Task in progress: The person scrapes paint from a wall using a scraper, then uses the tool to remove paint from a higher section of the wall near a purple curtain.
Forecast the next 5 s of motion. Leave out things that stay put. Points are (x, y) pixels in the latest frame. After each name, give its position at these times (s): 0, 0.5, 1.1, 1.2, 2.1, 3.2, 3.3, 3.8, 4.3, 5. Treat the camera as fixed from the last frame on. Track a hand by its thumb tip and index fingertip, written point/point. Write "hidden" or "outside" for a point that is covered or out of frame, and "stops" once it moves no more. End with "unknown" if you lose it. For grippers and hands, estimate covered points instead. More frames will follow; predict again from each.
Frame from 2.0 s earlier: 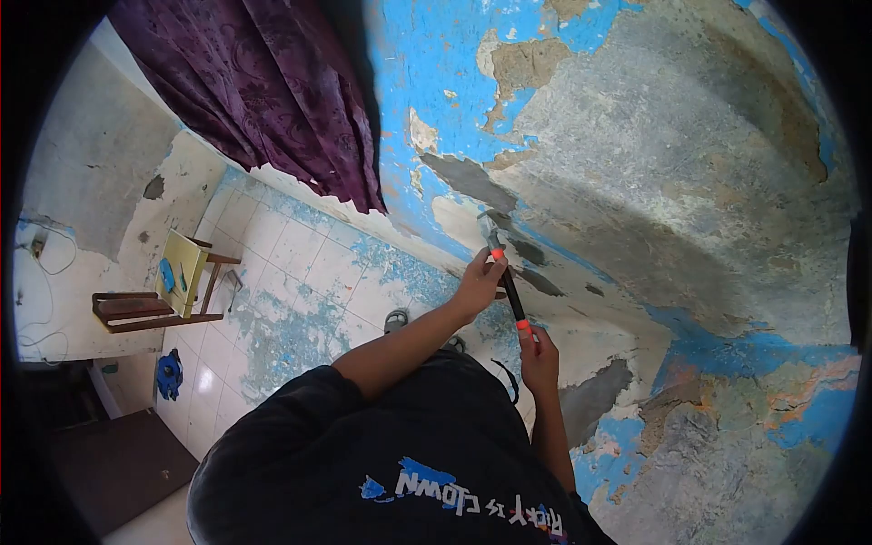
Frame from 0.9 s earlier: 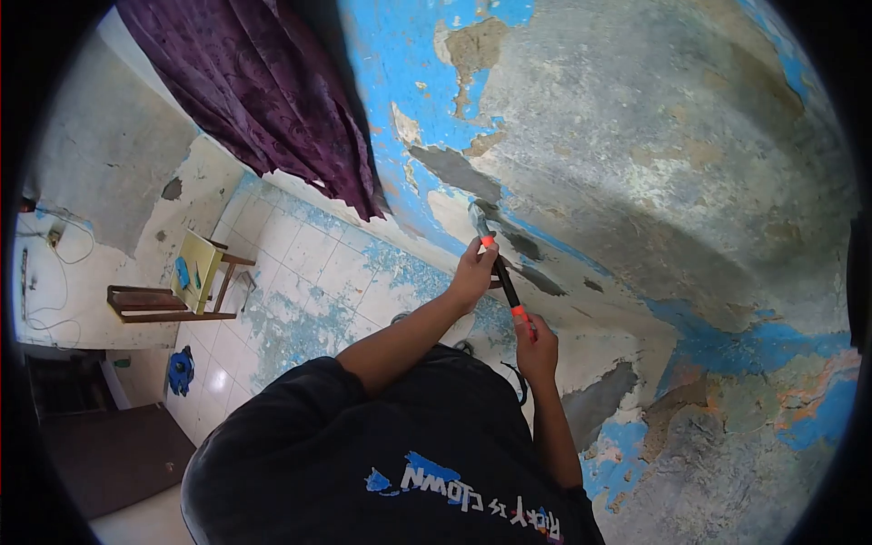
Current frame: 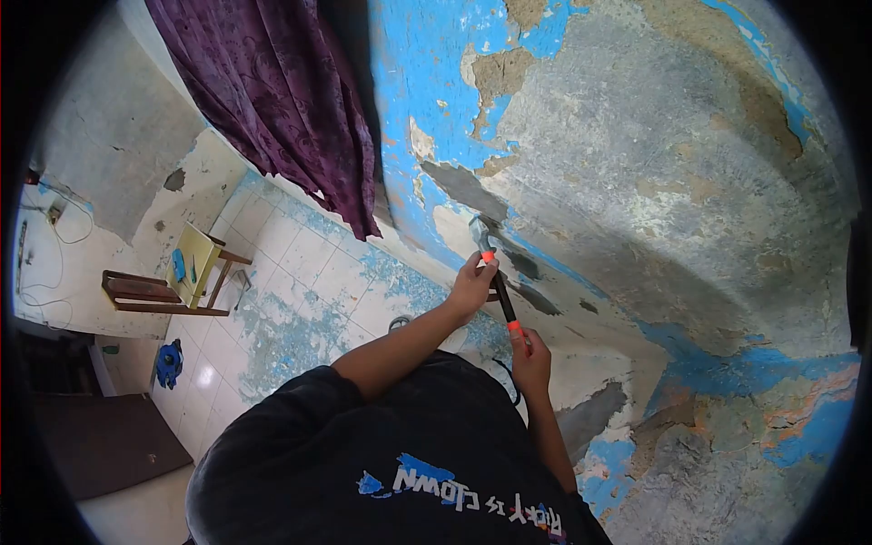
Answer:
paint scraper with black and orange handle: (496, 278) (496, 274) (495, 273) (491, 269) (493, 265) (474, 250) (487, 258) (497, 267) stops
left hand: (497, 260)/(496, 254) (497, 257)/(497, 250) (494, 257)/(494, 252) (492, 254)/(492, 251) (493, 252)/(492, 245) (476, 240)/(471, 232) (489, 250)/(484, 241) (497, 258)/(493, 248) (491, 256)/(487, 248) (496, 262)/(493, 252)
right hand: (515, 332)/(517, 332) (518, 331)/(518, 333) (515, 329)/(515, 330) (514, 325)/(514, 327) (520, 316)/(518, 319) (507, 299)/(507, 303) (519, 308)/(518, 311) (526, 318)/(526, 319) (519, 316)/(521, 317) (518, 324)/(520, 323)

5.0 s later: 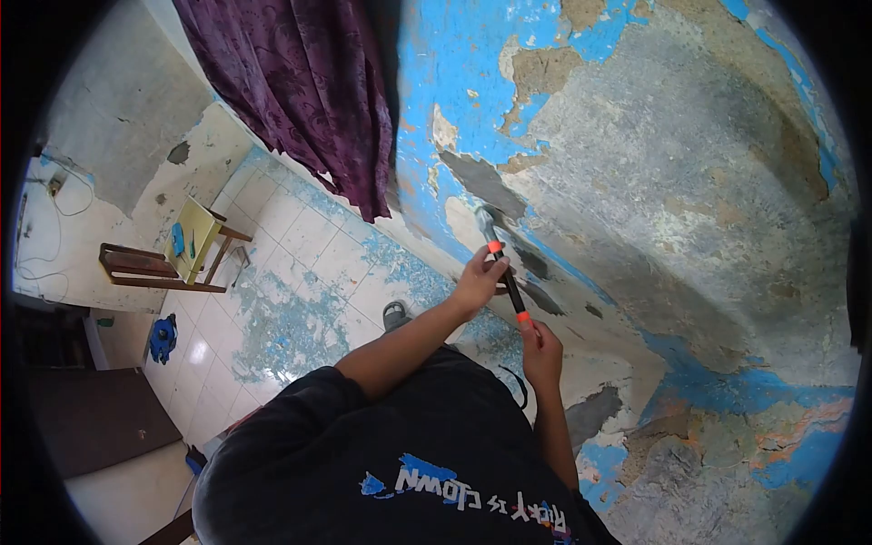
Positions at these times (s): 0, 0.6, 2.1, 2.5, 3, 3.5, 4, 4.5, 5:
paint scraper with black and orange handle: (504, 268) (508, 274) (495, 262) (495, 261) (484, 250) (504, 259) (492, 252) (494, 254) (476, 244)
left hand: (508, 261)/(505, 250) (514, 269)/(513, 258) (499, 253)/(499, 247) (492, 248)/(496, 245) (486, 235)/(488, 237) (502, 248)/(505, 247) (489, 240)/(493, 240) (486, 242)/(493, 238) (477, 233)/(481, 232)
right hand: (526, 324)/(528, 324) (530, 329)/(529, 330) (517, 317)/(516, 319) (518, 318)/(518, 324) (513, 303)/(516, 309) (531, 314)/(531, 319) (517, 310)/(516, 315) (518, 312)/(517, 317) (504, 297)/(504, 302)

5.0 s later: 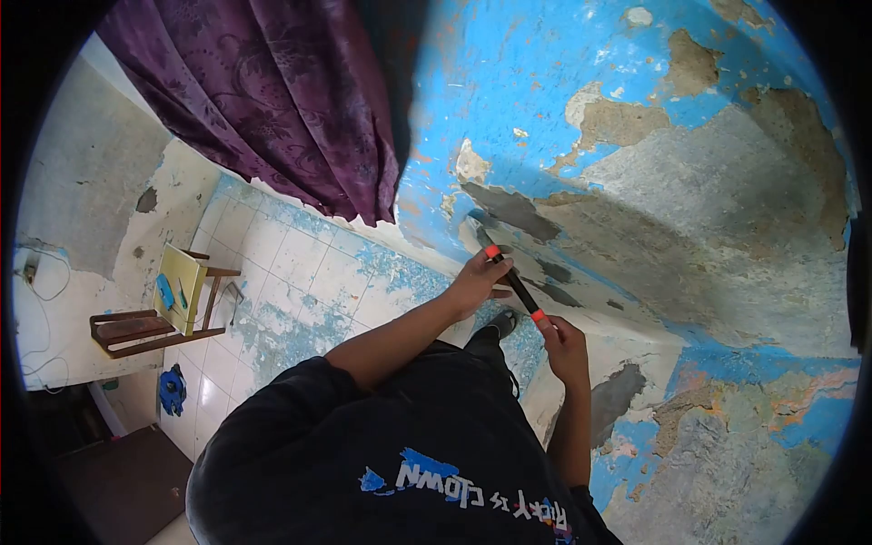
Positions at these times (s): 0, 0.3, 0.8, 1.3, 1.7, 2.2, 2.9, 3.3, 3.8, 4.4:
paint scraper with black and orange handle: (507, 271) (511, 272) (517, 277) (514, 278) (486, 265) (513, 272) (503, 250) (492, 239) (480, 248) (497, 260)
left hand: (509, 262)/(510, 257) (508, 264)/(511, 260) (511, 268)/(513, 265) (509, 270)/(511, 267) (498, 254)/(495, 245) (515, 265)/(517, 258) (509, 229)/(521, 228) (503, 215)/(511, 220) (483, 229)/(492, 236) (497, 232)/(506, 243)
right hand: (544, 322)/(542, 324) (547, 327)/(545, 329) (551, 337)/(547, 337) (544, 339)/(544, 340) (518, 319)/(521, 320) (544, 336)/(538, 337) (495, 324)/(476, 330) (484, 307)/(460, 315) (477, 317)/(454, 326) (493, 332)/(477, 330)

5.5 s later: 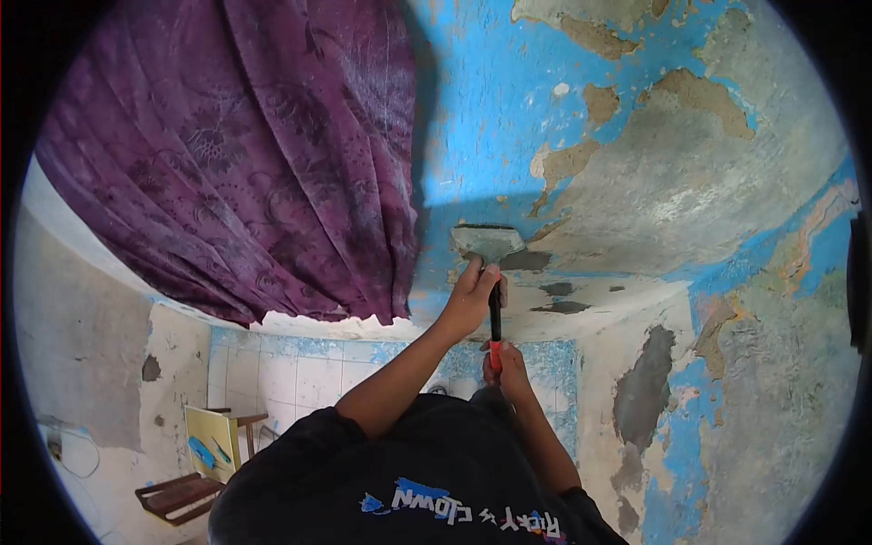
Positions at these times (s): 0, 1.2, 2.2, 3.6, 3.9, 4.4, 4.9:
paint scraper with black and orange handle: (495, 293) (457, 289) (459, 293) (465, 291) stops
left hand: (494, 265)/(496, 275) (458, 269)/(459, 272) (461, 264)/(460, 276) (465, 266)/(464, 280) stops
right hand: (505, 340)/(484, 350) (474, 345)/(462, 365) (480, 346)/(471, 367) (482, 346)/(473, 365) stops

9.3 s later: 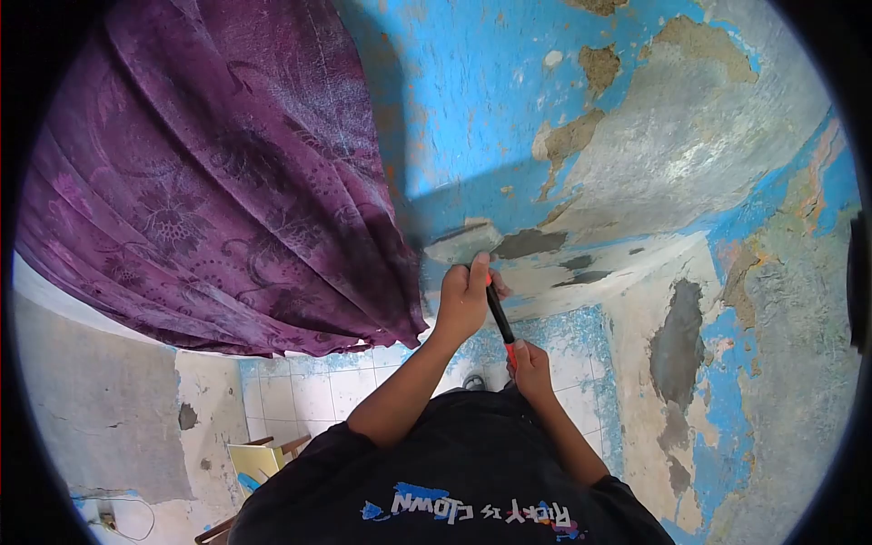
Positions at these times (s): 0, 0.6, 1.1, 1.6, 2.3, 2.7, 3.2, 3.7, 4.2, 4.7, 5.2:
paint scraper with black and orange handle: (489, 287) (488, 288) (493, 290) (501, 307) (503, 303) (503, 298) (495, 299) (486, 302) stops
left hand: (483, 252)/(496, 280) (478, 251)/(495, 281) (489, 252)/(501, 288) (486, 273)/(501, 300) (487, 266)/(501, 274) (491, 260)/(504, 275) (491, 259)/(496, 286) (485, 263)/(491, 286) (488, 260)/(490, 286) stops
right hand: (517, 340)/(510, 362) (518, 342)/(512, 358) (520, 345)/(515, 362) (529, 355)/(529, 365) (527, 342)/(527, 357) (522, 336)/(526, 352) (507, 337)/(508, 359) (500, 344)/(495, 366) stops

